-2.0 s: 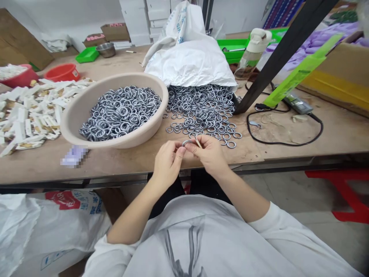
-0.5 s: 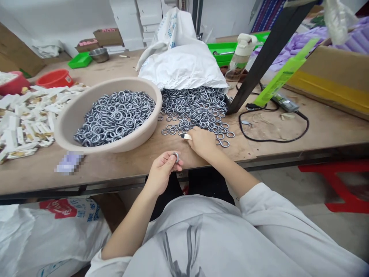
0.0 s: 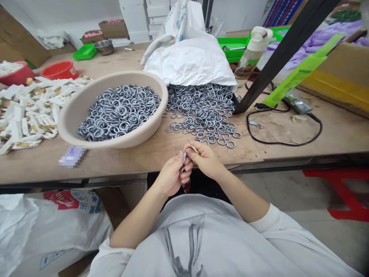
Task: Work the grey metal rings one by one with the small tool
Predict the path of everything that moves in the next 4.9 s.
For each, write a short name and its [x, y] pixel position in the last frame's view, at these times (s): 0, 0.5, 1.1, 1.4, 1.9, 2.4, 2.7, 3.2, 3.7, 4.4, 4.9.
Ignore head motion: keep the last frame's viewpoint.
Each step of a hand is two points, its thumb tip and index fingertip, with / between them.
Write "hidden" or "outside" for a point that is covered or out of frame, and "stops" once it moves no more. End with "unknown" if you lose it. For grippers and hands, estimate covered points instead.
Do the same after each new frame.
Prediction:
small knife with pale handle: [193, 148] [189, 160] [196, 135] [203, 133] [194, 148] [194, 156] [196, 151] [192, 158] [196, 144] [198, 148] [189, 158]
grey metal ring: [187, 152] [183, 156] [183, 160] [176, 156] hidden hidden hidden hidden hidden hidden hidden
grey metal ring: hidden hidden hidden hidden [185, 147] [185, 154] [189, 161] [189, 158] [175, 155] hidden hidden
grey metal ring: hidden hidden hidden hidden hidden hidden hidden [198, 145] [193, 150] [185, 158] [185, 157]
left hand: [188, 151]/[187, 164] [183, 151]/[181, 164] [184, 155]/[183, 159] [175, 148]/[177, 150] [186, 148]/[187, 157] [186, 153]/[187, 162] [189, 155]/[191, 160] [190, 159]/[185, 170] [178, 150]/[181, 148] [185, 152]/[185, 163] [187, 155]/[184, 165]
right hand: [185, 151]/[184, 154] [187, 163]/[196, 168] [194, 137]/[197, 137] [199, 135]/[202, 134] [185, 151]/[188, 152] [186, 160]/[182, 150] [188, 154]/[185, 154] [189, 159]/[201, 166] [194, 146]/[195, 144] [187, 148]/[184, 151] [187, 156]/[197, 165]

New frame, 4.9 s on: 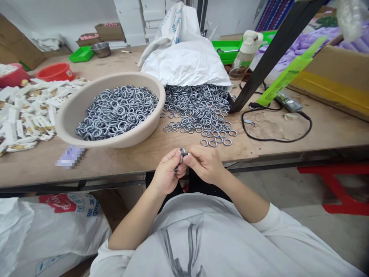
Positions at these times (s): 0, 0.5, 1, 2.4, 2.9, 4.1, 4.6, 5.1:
small knife with pale handle: [187, 155] [184, 159] [195, 148] [182, 158] [182, 149] [186, 150] [187, 143] [183, 145]
grey metal ring: [183, 153] [181, 152] [189, 162] hidden hidden hidden hidden hidden
grey metal ring: hidden hidden hidden hidden hidden [177, 152] [178, 157] [181, 165]
left hand: [185, 151]/[182, 162] [181, 148]/[177, 159] [192, 156]/[189, 166] [177, 149]/[177, 159] [180, 156]/[179, 169] [178, 147]/[178, 156] [179, 150]/[177, 164] [182, 157]/[179, 172]
right hand: [185, 153]/[194, 162] [179, 164]/[192, 169] [186, 149]/[187, 153] [180, 162]/[186, 168] [181, 145]/[188, 157] [178, 157]/[179, 147] [183, 149]/[183, 152] [182, 147]/[191, 158]

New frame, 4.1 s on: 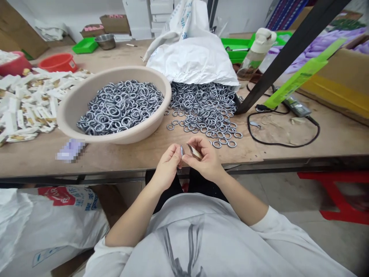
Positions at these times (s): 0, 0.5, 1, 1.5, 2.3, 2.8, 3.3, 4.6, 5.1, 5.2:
small knife with pale handle: [191, 150] [193, 143] [188, 145] [169, 129] [186, 161] [174, 123] [192, 144] [203, 137] [202, 127] [207, 113]
grey metal ring: [182, 152] [183, 157] [186, 165] [161, 164] hidden hidden hidden hidden hidden hidden
grey metal ring: [170, 127] [170, 127] [170, 127] [175, 138] [183, 156] [177, 162] hidden hidden hidden hidden
grey metal ring: hidden hidden hidden hidden [176, 121] [178, 134] [181, 149] hidden hidden hidden
grey metal ring: hidden hidden hidden hidden hidden hidden hidden [197, 146] [193, 133] [190, 128]
left hand: [184, 147]/[183, 156] [184, 150]/[181, 164] [188, 157]/[183, 172] [165, 158]/[166, 158] [182, 151]/[180, 162] [179, 156]/[178, 156] [183, 146]/[185, 159] [194, 138]/[191, 148] [196, 129]/[191, 142] [193, 122]/[189, 136]
right hand: [182, 156]/[184, 146] [189, 149]/[188, 152] [187, 146]/[195, 158] [174, 126]/[173, 127] [184, 164]/[195, 171] [174, 124]/[175, 122] [183, 143]/[183, 150] [193, 138]/[197, 144] [193, 121]/[191, 132] [199, 107]/[195, 124]

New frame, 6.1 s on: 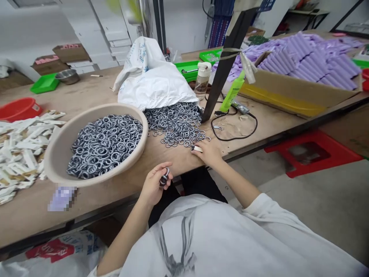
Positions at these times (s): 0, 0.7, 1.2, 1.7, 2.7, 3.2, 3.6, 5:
small knife with pale handle: [197, 148] [190, 146] [176, 147] [172, 156] [182, 148] [175, 160] [174, 160] [175, 154]
grey metal ring: hidden [183, 150] [172, 155] [169, 154] hidden hidden hidden hidden
grey metal ring: hidden hidden hidden hidden hidden [190, 143] [190, 143] [167, 152]
left hand: [169, 168]/[170, 165] [182, 148]/[182, 149] [172, 149]/[173, 159] [170, 150]/[169, 162] [173, 149]/[175, 158] [168, 149]/[170, 160] [170, 150]/[170, 162] [163, 145]/[169, 160]
right hand: [193, 151]/[195, 146] [183, 145]/[178, 146] [171, 149]/[170, 150] [170, 158]/[180, 164] [174, 148]/[177, 153] [172, 160]/[179, 164] [171, 162]/[180, 166] [173, 154]/[178, 160]

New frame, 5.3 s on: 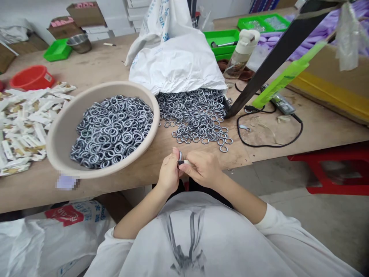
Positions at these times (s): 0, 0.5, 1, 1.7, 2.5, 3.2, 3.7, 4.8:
small knife with pale handle: [184, 162] [181, 147] [185, 141] [184, 154] [181, 141] [190, 149] [183, 159] [182, 161]
grey metal ring: [180, 155] [172, 160] hidden hidden hidden hidden hidden hidden
grey metal ring: hidden hidden [180, 144] [178, 151] [171, 153] hidden hidden hidden
grey metal ring: hidden hidden hidden [180, 140] [182, 148] [185, 154] [181, 152] hidden
left hand: [178, 145]/[177, 165] [173, 149]/[172, 169] [172, 149]/[172, 145] [179, 146]/[178, 162] [174, 152]/[176, 148] [187, 149]/[185, 158] [181, 148]/[178, 157] [177, 149]/[178, 159]
right hand: [180, 165]/[190, 169] [178, 145]/[186, 153] [179, 144]/[183, 149] [181, 155]/[189, 160] [183, 143]/[182, 141] [179, 150]/[182, 150] [178, 164]/[186, 163] [181, 149]/[190, 160]

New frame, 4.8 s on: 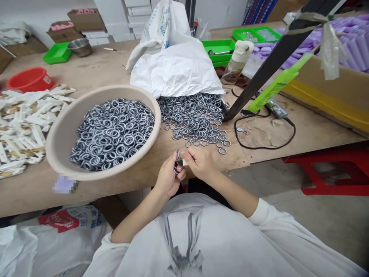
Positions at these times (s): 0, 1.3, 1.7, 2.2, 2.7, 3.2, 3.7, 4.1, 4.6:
small knife with pale handle: [183, 162] [256, 152] [199, 153] [190, 160] [187, 160] [198, 144] [190, 145] [193, 151] [184, 164]
grey metal ring: [178, 155] [116, 151] [189, 154] [180, 152] [182, 153] [181, 158] hidden hidden hidden
grey metal ring: hidden hidden hidden [187, 145] [187, 145] [187, 145] [188, 151] [188, 155] [180, 158]
left hand: [179, 151]/[179, 161] [110, 156]/[113, 158] [189, 152]/[187, 162] [183, 147]/[180, 160] [184, 149]/[181, 160] [186, 155]/[184, 166] [174, 157]/[178, 157] [187, 153]/[190, 165] [179, 150]/[179, 164]
right hand: [182, 151]/[191, 162] [262, 130]/[247, 126] [184, 163]/[181, 154] [179, 169]/[190, 163] [181, 163]/[191, 167] [189, 146]/[197, 150] [187, 147]/[189, 151] [185, 156]/[187, 160] [181, 165]/[190, 169]

